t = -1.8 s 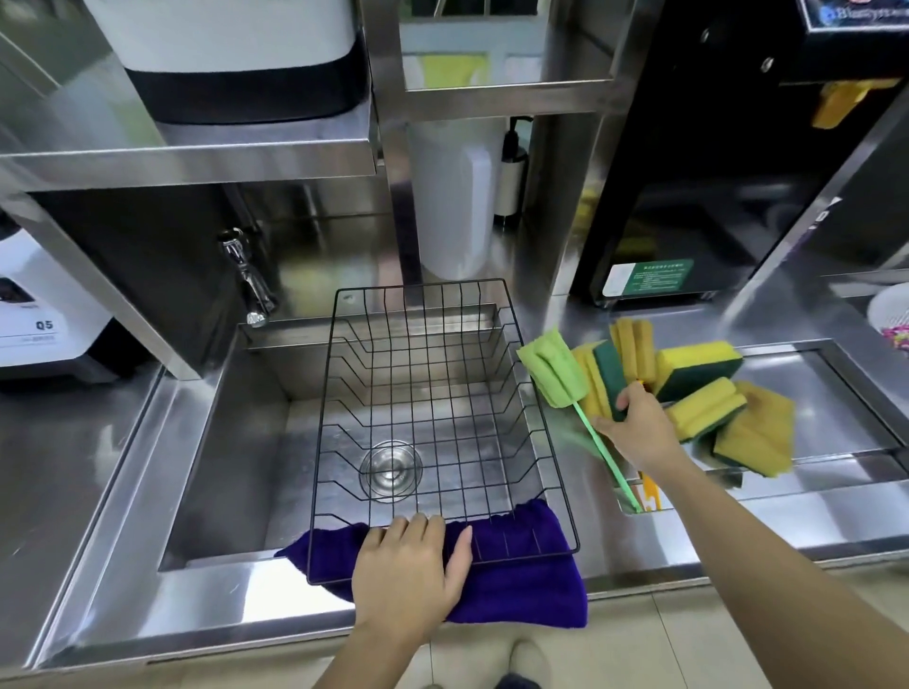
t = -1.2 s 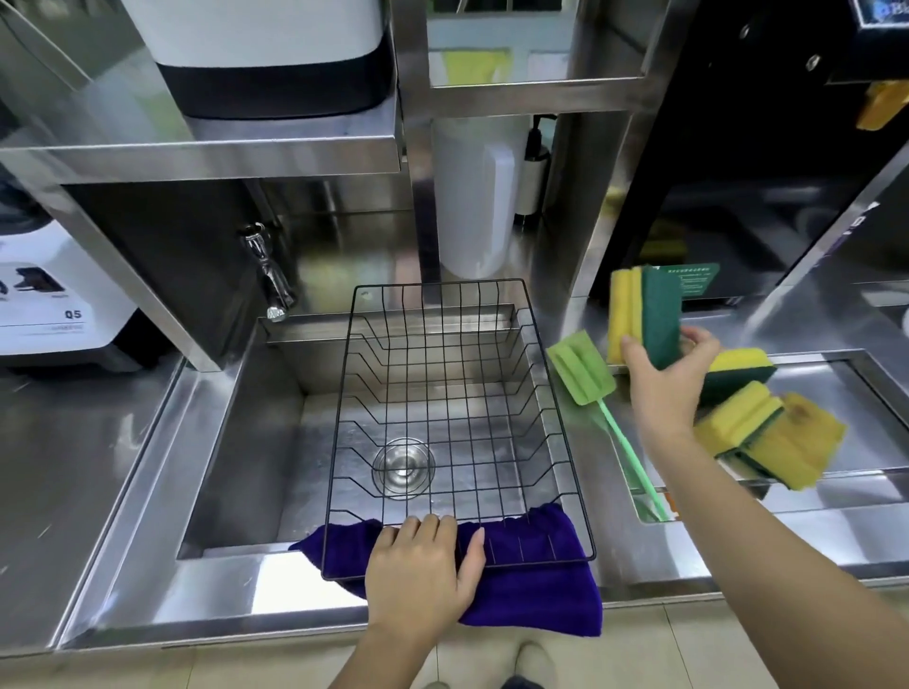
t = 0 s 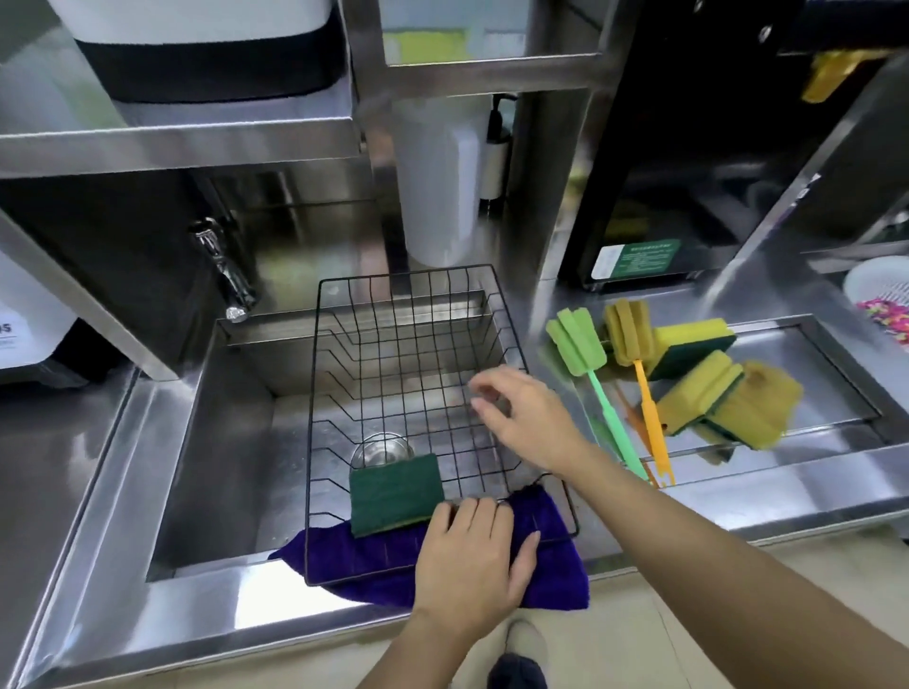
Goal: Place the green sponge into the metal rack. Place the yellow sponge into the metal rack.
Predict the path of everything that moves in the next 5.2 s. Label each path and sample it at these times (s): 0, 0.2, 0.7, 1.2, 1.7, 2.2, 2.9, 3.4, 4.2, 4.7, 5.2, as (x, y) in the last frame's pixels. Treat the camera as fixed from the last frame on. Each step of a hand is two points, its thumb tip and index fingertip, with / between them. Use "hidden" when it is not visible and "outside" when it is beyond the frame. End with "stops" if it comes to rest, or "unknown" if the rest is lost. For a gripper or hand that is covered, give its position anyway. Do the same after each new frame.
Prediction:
yellow sponge with green pad: (700, 392) (700, 392) (696, 384) (658, 279) (392, 393) (381, 434) (391, 429) stops
stained yellow sponge with green pad: (757, 405) (757, 405) (757, 405) (757, 405) (757, 405) (757, 405) (757, 405) (748, 411) (639, 295) (424, 330) (385, 374)
left hand: (526, 527)/(495, 526) (553, 518)/(514, 517) (555, 509)/(512, 518) (518, 524)/(475, 521) (477, 519)/(436, 533) (475, 522)/(436, 538) (586, 526)/(544, 524) (583, 518)/(544, 511) (537, 510)/(493, 516) (456, 503)/(421, 523) (456, 502)/(422, 525)
right hand: (477, 397)/(467, 378) (621, 347)/(634, 331) (674, 368)/(702, 398) (627, 291)/(668, 303) (395, 441)/(406, 391) (387, 452)/(386, 432) (520, 367)/(514, 367) (740, 399)/(789, 434) (636, 298)/(655, 306) (430, 323)/(435, 322) (394, 377)/(401, 372)

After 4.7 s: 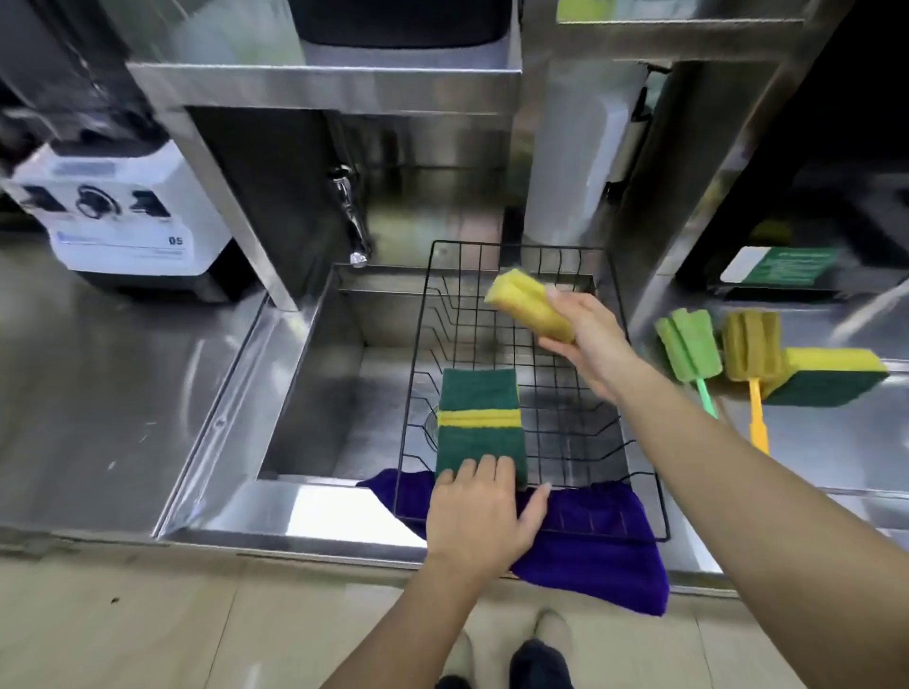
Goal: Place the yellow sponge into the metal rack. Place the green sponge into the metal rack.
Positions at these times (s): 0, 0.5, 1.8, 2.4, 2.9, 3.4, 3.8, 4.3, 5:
stained yellow sponge with green pad: (530, 304) (483, 342) (489, 348) stops
dark green and yellow sponge: (827, 376) (827, 376) (792, 373) (874, 334) (630, 266) (530, 285) (524, 288) (523, 289) (484, 305)
left hand: (540, 478)/(498, 490) (539, 478)/(500, 492) (684, 532)/(626, 490) (705, 540)/(634, 489) (609, 521)/(547, 504) (559, 489)/(509, 488) stops
right hand: (541, 297)/(545, 297) (490, 346)/(498, 342) (810, 373)/(803, 333) (887, 303)/outside (645, 269)/(679, 258) (542, 294)/(545, 293) (533, 298)/(544, 304) (540, 300)/(543, 305) (501, 304)/(518, 310)

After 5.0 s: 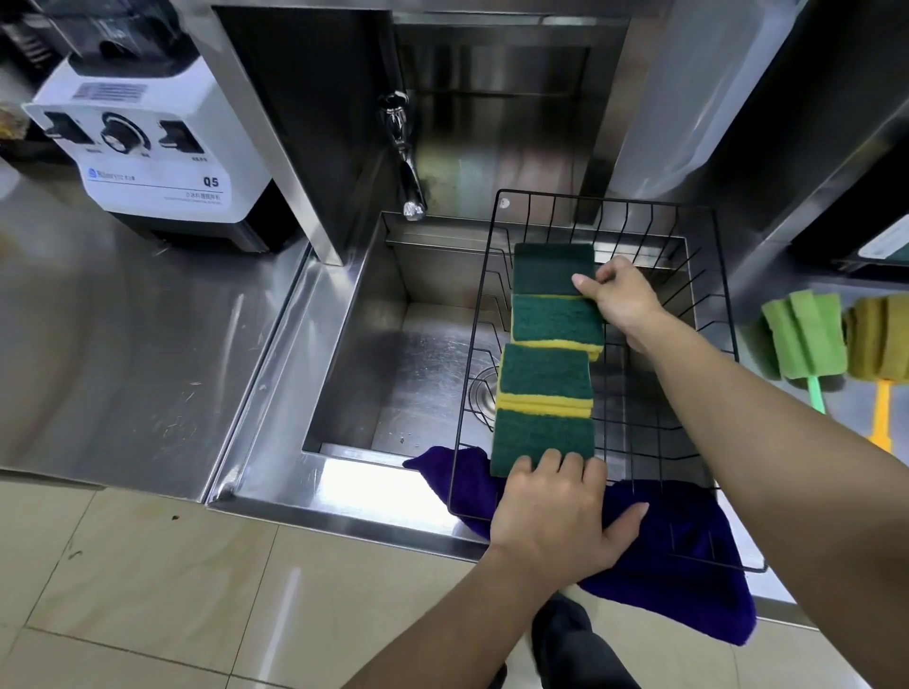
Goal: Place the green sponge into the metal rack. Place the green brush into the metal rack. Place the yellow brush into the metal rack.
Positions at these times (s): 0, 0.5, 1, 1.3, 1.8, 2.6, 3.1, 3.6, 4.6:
green sponge brush: (814, 381) (814, 381) (814, 381) (808, 391) outside (628, 370) stops
yellow sponge brush with orange handle: (883, 386) (883, 386) (883, 386) (883, 386) (883, 386) (883, 386) (904, 401) outside (674, 374)
left hand: (633, 496)/(577, 485) (627, 494)/(575, 486) (675, 512)/(615, 497) (685, 520)/(622, 507) (679, 517)/(619, 506) stops
right hand: (574, 271)/(593, 279) (609, 262)/(615, 264) (836, 359)/(843, 352) (796, 434)/(812, 442) (853, 311)/(858, 319) (605, 416)/(631, 434) (879, 405)/(908, 408) (884, 413)/(887, 426) (638, 422)/(649, 457)

